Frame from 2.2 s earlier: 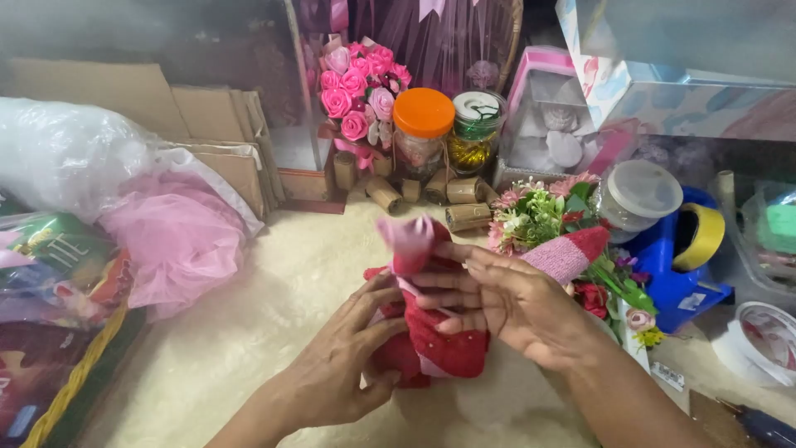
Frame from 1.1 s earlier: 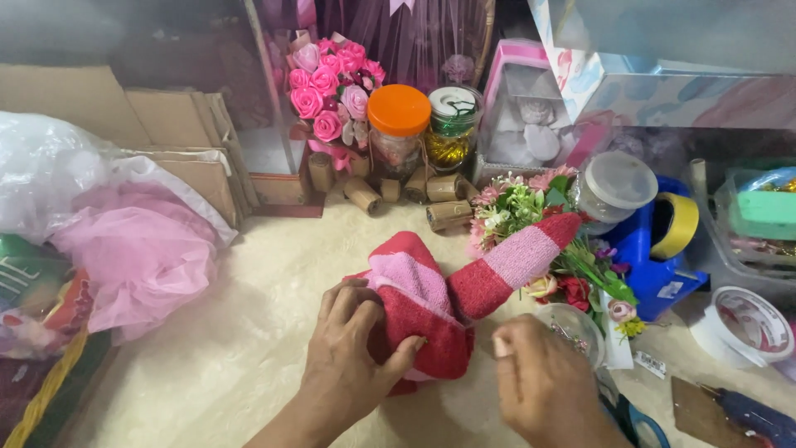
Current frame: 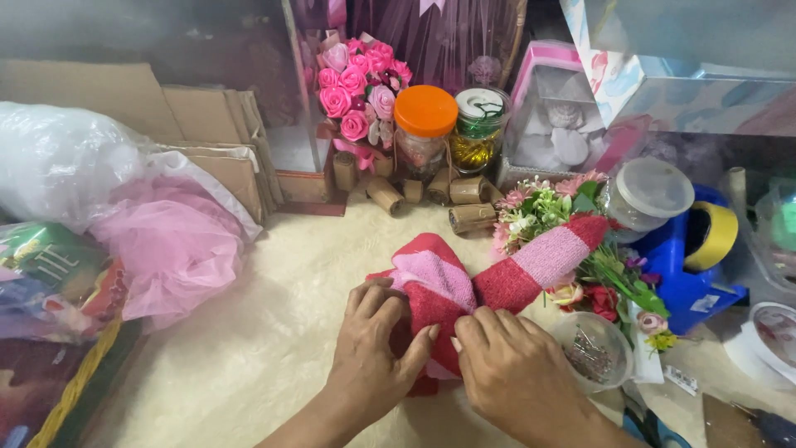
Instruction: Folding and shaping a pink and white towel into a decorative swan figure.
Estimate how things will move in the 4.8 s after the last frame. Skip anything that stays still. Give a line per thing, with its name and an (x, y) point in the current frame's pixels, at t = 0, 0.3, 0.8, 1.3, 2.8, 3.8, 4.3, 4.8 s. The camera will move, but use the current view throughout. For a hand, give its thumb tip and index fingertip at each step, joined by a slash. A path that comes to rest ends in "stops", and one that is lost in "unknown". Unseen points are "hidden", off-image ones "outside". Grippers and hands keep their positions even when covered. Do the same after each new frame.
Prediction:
red and pink striped towel: (450, 295) (451, 295) (452, 303) (449, 300) (446, 296) (425, 363) (431, 367) (435, 358)
left hand: (434, 326)/(406, 328) (434, 327)/(408, 326) (434, 323)/(409, 321) (429, 326)/(415, 328) (403, 326)/(406, 315) (330, 427)/(323, 446) (332, 416)/(320, 401) outside
right hand: (461, 342)/(470, 346) (460, 338)/(463, 350) (619, 352)/(623, 349) (451, 356)/(461, 366) (483, 327)/(471, 284) (479, 409)/(471, 410) unknown

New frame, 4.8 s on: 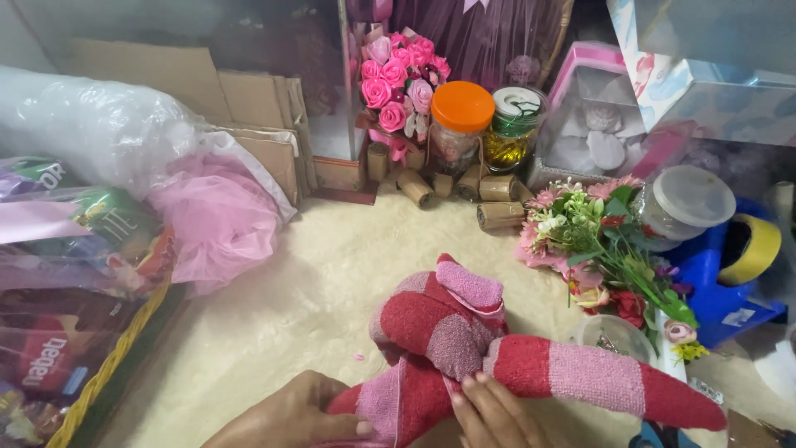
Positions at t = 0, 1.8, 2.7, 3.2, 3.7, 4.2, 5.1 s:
red and pink striped towel: (454, 348) (465, 310) (441, 290) (446, 282) stops
left hand: (378, 430)/(345, 441) (423, 289)/(421, 287) (422, 242)/(417, 223) (427, 252)/(432, 219) (427, 252)/(449, 235) (430, 262)/(445, 228) (439, 261)/(446, 230)

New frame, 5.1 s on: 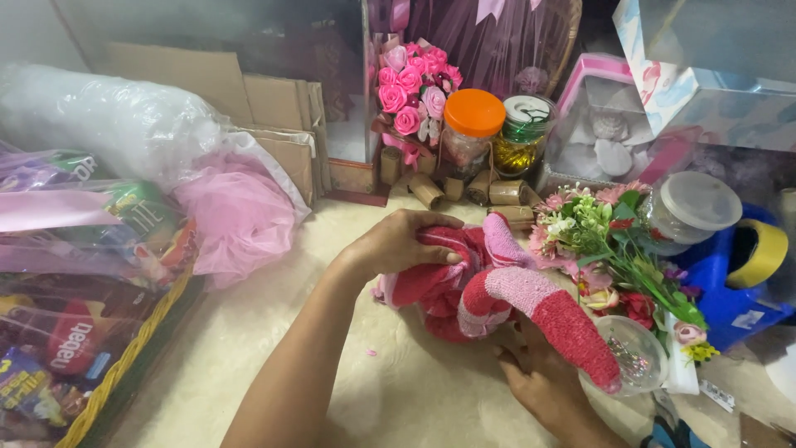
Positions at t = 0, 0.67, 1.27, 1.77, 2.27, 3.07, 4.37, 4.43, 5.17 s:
red and pink striped towel: (463, 286) (473, 287) (467, 287) (478, 289) (478, 285) (505, 267) (503, 260) stops
left hand: (458, 258)/(463, 228) (451, 248)/(457, 229) (404, 279)/(442, 267) (436, 295)/(459, 270) (454, 283)/(456, 262) (505, 321)/(495, 257) (523, 256)/(532, 210) (516, 254)/(537, 211) (513, 232)/(525, 221)
right hand: (502, 355)/(519, 308) (510, 350)/(522, 324) (499, 309)/(499, 294) (512, 290)/(499, 254) (515, 338)/(504, 320) (569, 282)/(562, 251) (578, 187)/(572, 172) (593, 182)/(589, 162) (542, 213)/(547, 207)

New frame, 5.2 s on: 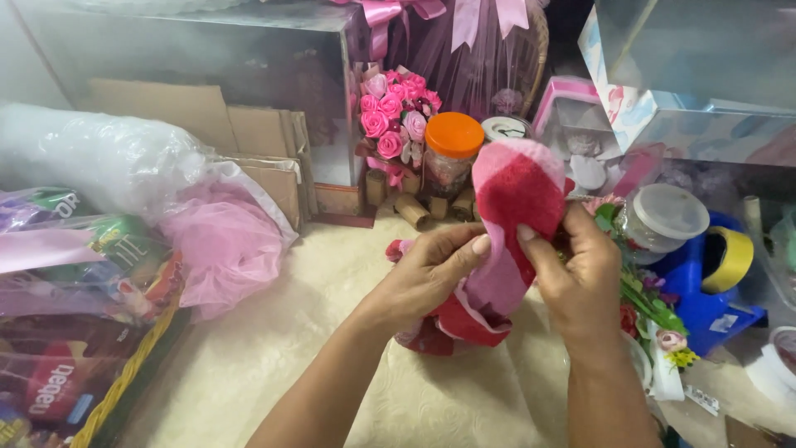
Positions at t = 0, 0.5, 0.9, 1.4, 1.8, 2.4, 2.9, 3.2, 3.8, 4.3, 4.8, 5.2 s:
red and pink striped towel: (488, 274) (486, 277) (487, 272) (494, 269) (497, 281) (464, 313) (466, 315) (463, 315) (462, 317) (466, 315) (465, 303) (474, 318)
left hand: (493, 248)/(505, 237) (480, 258)/(477, 273) (471, 343)/(468, 296) (471, 325)/(455, 304) (461, 330)/(475, 314) (443, 392)/(474, 368) (445, 394)/(473, 371) (452, 398)/(471, 375) (448, 383)/(471, 360) (440, 327)/(464, 293) (445, 337)/(463, 283) (408, 299)/(426, 276)
right hand: (520, 229)/(524, 222) (524, 230)/(520, 227) (554, 226)/(559, 201) (563, 225)/(573, 188) (574, 336)/(595, 311) (517, 367)/(505, 379) (492, 383)/(465, 366) (499, 385)/(481, 360) (498, 390)/(498, 329) (472, 323)/(468, 297) (480, 305)/(467, 281) (496, 345)/(486, 312)

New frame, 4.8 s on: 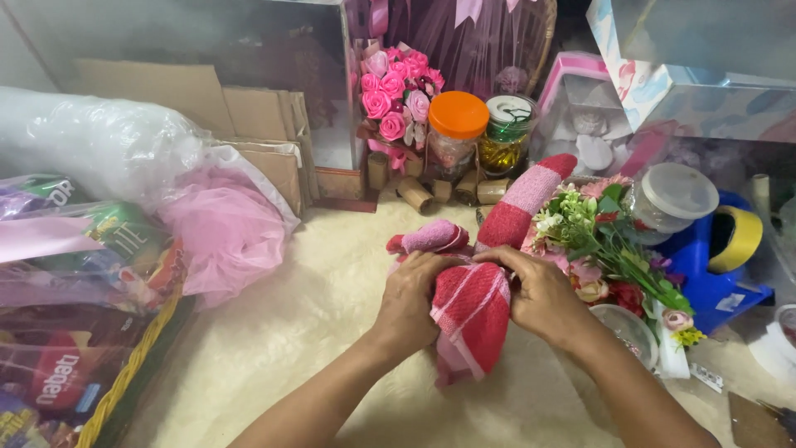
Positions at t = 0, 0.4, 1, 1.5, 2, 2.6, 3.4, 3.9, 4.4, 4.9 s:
red and pink striped towel: (470, 286) (478, 301) (469, 293) (468, 298) (486, 303) (492, 297) (477, 290) (480, 295) (468, 279) (478, 298)
left hand: (450, 320)/(468, 266) (412, 283)/(431, 259) (382, 244)/(391, 197) (373, 232)/(374, 180) (451, 322)/(485, 297) (471, 332)/(474, 301) (443, 314)/(461, 286) (443, 318)/(456, 284) (433, 325)/(467, 284) (442, 330)/(469, 291)
right hand: (485, 288)/(472, 264) (501, 327)/(491, 295) (500, 331)/(488, 303) (499, 332)/(486, 300) (505, 323)/(483, 287) (533, 309)/(513, 297) (529, 335)/(525, 325) (507, 345)/(508, 324) (465, 319)/(466, 318) (506, 335)/(502, 320)

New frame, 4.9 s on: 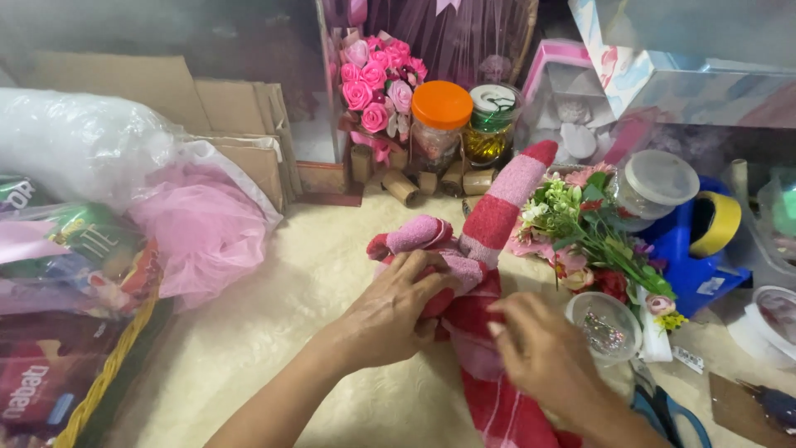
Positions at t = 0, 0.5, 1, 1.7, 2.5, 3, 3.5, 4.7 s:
red and pink striped towel: (466, 292) (468, 288) (467, 282) (473, 287) (467, 279) (470, 284) (474, 287) (466, 274)
left hand: (432, 326)/(458, 285) (444, 316)/(457, 282) (464, 328)/(460, 328) (462, 316)/(454, 323) (460, 310)/(465, 306) (467, 305)/(470, 299) (466, 313)/(469, 302) (476, 321)/(505, 303)
right hand: (495, 329)/(491, 313) (500, 364)/(495, 330) (511, 365)/(510, 329) (520, 348)/(522, 314) (519, 334)/(503, 324) (506, 342)/(486, 352) (495, 382)/(498, 412) (526, 369)/(503, 330)

